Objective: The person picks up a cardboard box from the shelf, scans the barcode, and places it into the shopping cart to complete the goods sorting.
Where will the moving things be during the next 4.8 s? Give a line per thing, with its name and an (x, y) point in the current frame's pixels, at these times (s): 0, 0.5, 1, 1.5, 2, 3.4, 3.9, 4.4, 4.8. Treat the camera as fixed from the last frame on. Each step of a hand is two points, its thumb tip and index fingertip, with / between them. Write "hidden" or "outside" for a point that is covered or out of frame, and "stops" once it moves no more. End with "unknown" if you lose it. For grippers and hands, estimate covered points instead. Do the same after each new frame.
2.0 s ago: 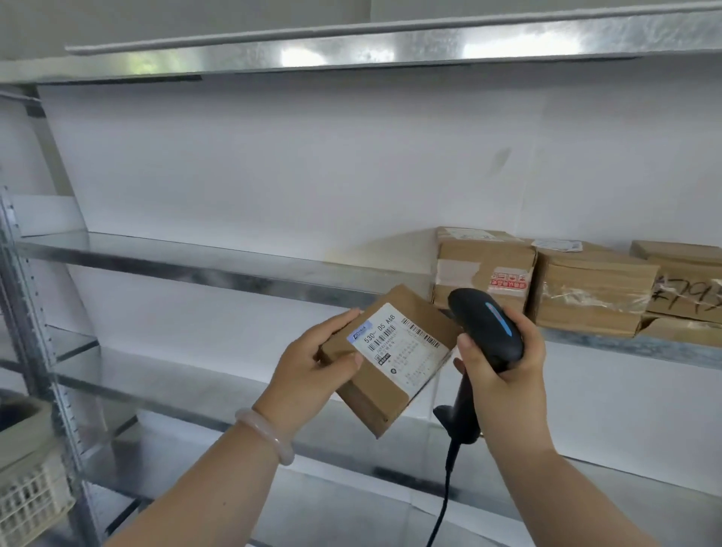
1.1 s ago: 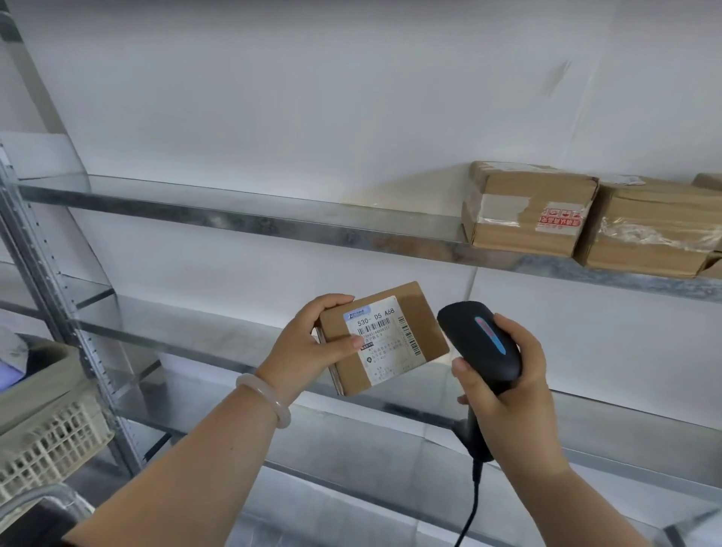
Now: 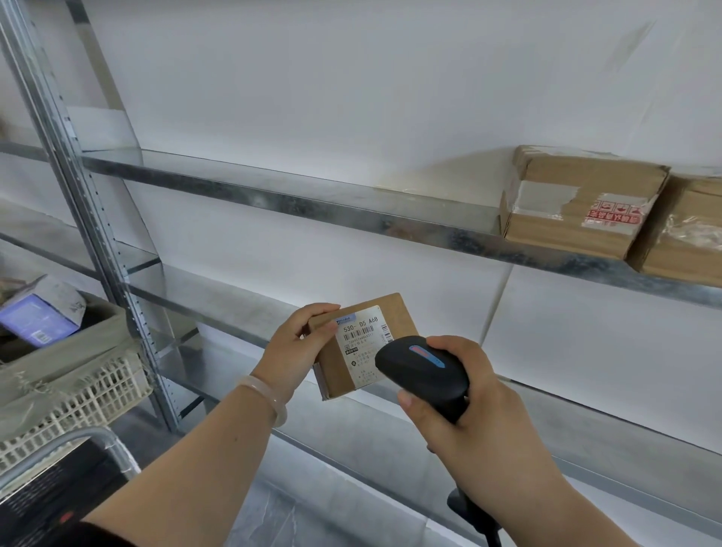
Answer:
black handheld barcode scanner: (428, 381) (317, 328) (49, 306) (14, 298) (24, 254) (16, 249) (100, 240) (251, 251) (437, 275)
small flat cardboard box with blue-marked label: (361, 345) (232, 348) outside outside outside outside outside hidden hidden
left hand: (333, 320)/(338, 307) (199, 330)/(203, 318) outside outside outside outside (90, 248)/(81, 220) (246, 254)/(249, 216) (389, 276)/(394, 219)
right hand: (403, 403)/(427, 352) (296, 339)/(318, 295) (33, 320)/(42, 275) outside/(11, 275) (6, 260)/(22, 236) outside/(21, 231) (91, 247)/(102, 223) (243, 255)/(257, 227) (415, 274)/(461, 234)

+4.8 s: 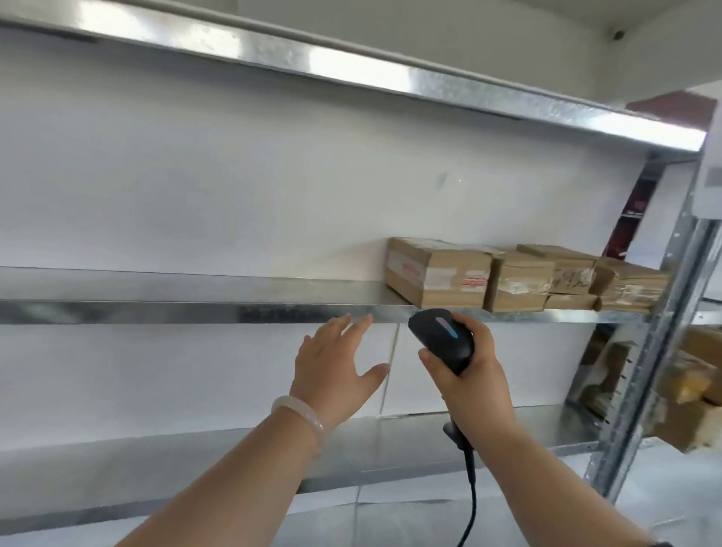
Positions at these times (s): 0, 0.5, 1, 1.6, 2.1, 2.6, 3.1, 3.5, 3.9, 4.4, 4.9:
black handheld barcode scanner: (444, 347) (507, 299) (510, 264) (528, 282) (526, 312) (513, 310) (470, 307) (443, 318) (458, 321) (472, 316) (343, 353)
cardboard box with red stamp and handwritten label: (438, 273) (438, 273) (440, 273) (446, 276) (430, 292) (425, 297) (371, 300) (346, 301) (347, 302) (344, 304) (223, 356)
left hand: (387, 358)/(368, 309) (457, 306)/(443, 268) (451, 275)/(439, 243) (475, 301)/(467, 277) (448, 311)/(414, 274) (447, 312)/(408, 271) (393, 318)/(353, 275) (373, 326)/(331, 284) (375, 324)/(329, 285) (373, 326)/(325, 288) (249, 382)/(177, 349)
right hand: (424, 351)/(453, 316) (488, 304)/(514, 275) (492, 262)/(517, 241) (510, 279)/(538, 258) (505, 314)/(536, 290) (495, 313)/(518, 286) (448, 317)/(476, 281) (427, 331)/(445, 291) (443, 337)/(456, 294) (460, 337)/(471, 289) (326, 373)/(344, 324)

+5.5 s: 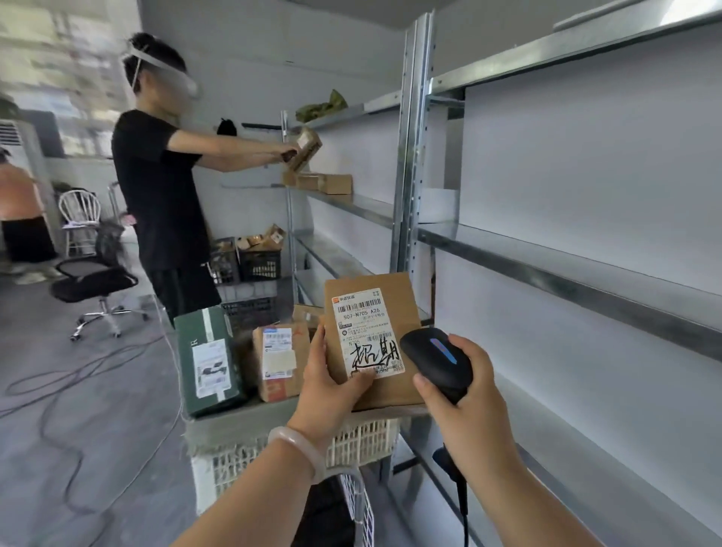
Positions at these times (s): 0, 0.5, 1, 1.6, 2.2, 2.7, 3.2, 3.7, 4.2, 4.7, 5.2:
black handheld barcode scanner: (439, 370) (365, 318) (325, 289) (288, 271) (284, 281) (284, 287) (282, 286) (277, 286) (280, 285) (291, 280) (314, 281)
cardboard box with red stamp and handwritten label: (373, 341) (317, 313) (289, 298) (269, 294) (269, 308) (269, 314) (267, 314) (263, 315) (264, 313) (274, 309) (293, 304)
left hand: (372, 373)/(327, 326) (320, 332)/(276, 306) (291, 311)/(263, 289) (263, 288)/(249, 280) (264, 295)/(250, 296) (264, 300)/(248, 302) (260, 303)/(246, 301) (254, 304)/(243, 303) (255, 305)/(246, 301) (264, 296)/(254, 294) (282, 294)/(278, 289)
right hand: (412, 381)/(443, 342) (349, 326)/(367, 297) (313, 294)/(326, 272) (278, 273)/(292, 258) (274, 283)/(286, 270) (274, 288)/(286, 277) (273, 287)/(285, 276) (269, 287)/(280, 276) (271, 287)/(282, 275) (281, 281)/(294, 271) (304, 280)/(317, 271)

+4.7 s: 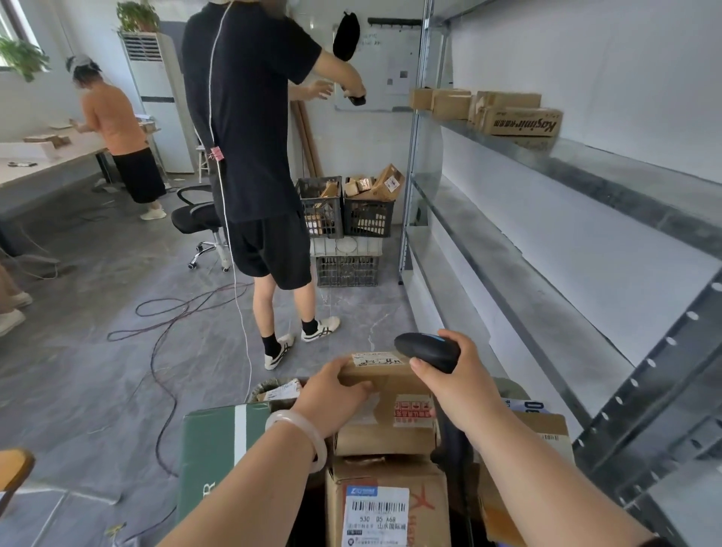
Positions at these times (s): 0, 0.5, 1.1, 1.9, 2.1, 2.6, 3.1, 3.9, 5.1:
black handheld barcode scanner: (431, 356) (492, 382) (528, 408) (506, 395) (497, 397) (490, 424) (569, 489) (607, 500) outside
cardboard box with red stamp and handwritten label: (385, 403) (429, 421) (456, 431) (436, 423) (426, 427) (409, 436) (457, 469) (490, 469) (624, 473)
left hand: (368, 375)/(351, 352) (408, 395)/(400, 367) (427, 408)/(424, 355) (422, 410)/(395, 354) (414, 416)/(387, 361) (389, 436)/(363, 381) (437, 480)/(407, 410) (468, 448)/(433, 400) (578, 482)/(559, 424)
right hand: (410, 358)/(438, 327) (468, 379)/(500, 351) (504, 401)/(541, 372) (478, 392)/(514, 358) (467, 394)/(507, 358) (456, 423)/(498, 392) (533, 476)/(593, 438) (570, 489)/(615, 448) outside

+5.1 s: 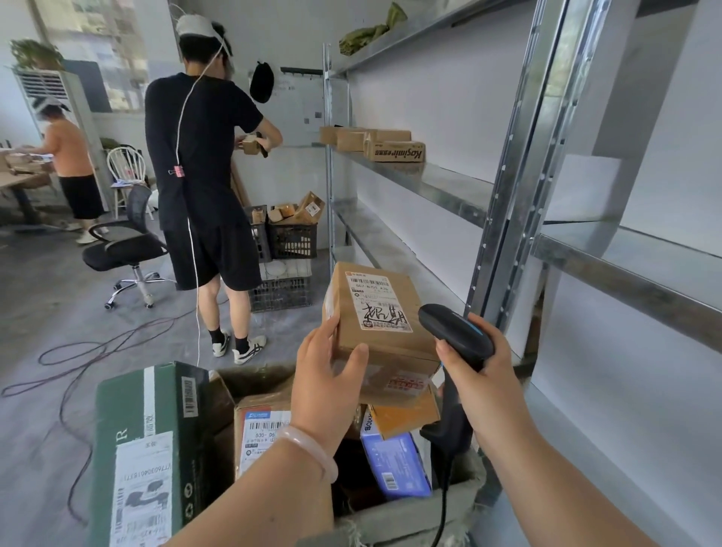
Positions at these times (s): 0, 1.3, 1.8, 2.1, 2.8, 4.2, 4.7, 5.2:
black handheld barcode scanner: (458, 345) (378, 377) (373, 378) (374, 373) (363, 380) (366, 384) (375, 379) (370, 377)
cardboard box with red stamp and handwritten label: (380, 332) (315, 350) (330, 358) (327, 360) (322, 368) (323, 387) (321, 383) (318, 384)
left hand: (360, 344)/(343, 310) (316, 366)/(300, 327) (306, 380)/(296, 344) (314, 375)/(293, 338) (309, 384)/(289, 347) (319, 412)/(293, 355) (300, 387)/(285, 348) (306, 391)/(282, 350)
right hand: (436, 341)/(467, 312) (360, 378)/(379, 351) (354, 378)/(376, 346) (356, 375)/(378, 343) (345, 382)/(366, 349) (347, 387)/(369, 353) (356, 381)/(379, 347) (351, 380)/(373, 347)

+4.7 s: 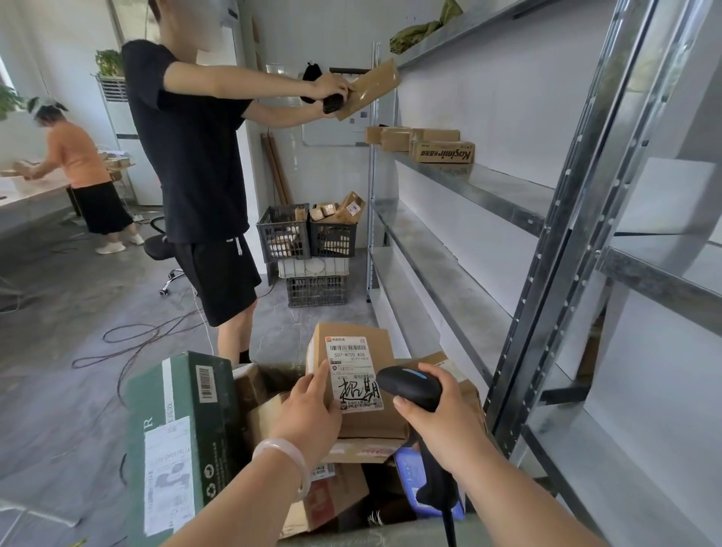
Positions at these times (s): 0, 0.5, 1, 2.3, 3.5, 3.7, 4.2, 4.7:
black handheld barcode scanner: (413, 392) (408, 391) (403, 395) (455, 405) hidden hidden hidden hidden
cardboard box with red stamp and handwritten label: (357, 391) (354, 392) (351, 403) (345, 404) hidden hidden hidden hidden
left hand: (335, 393)/(323, 351) (341, 398)/(319, 353) (348, 408)/(324, 356) (408, 396)/(394, 327) unknown
right hand: (394, 393)/(419, 359) (388, 392)/(412, 359) (382, 396)/(406, 361) (430, 412)/(466, 373) unknown

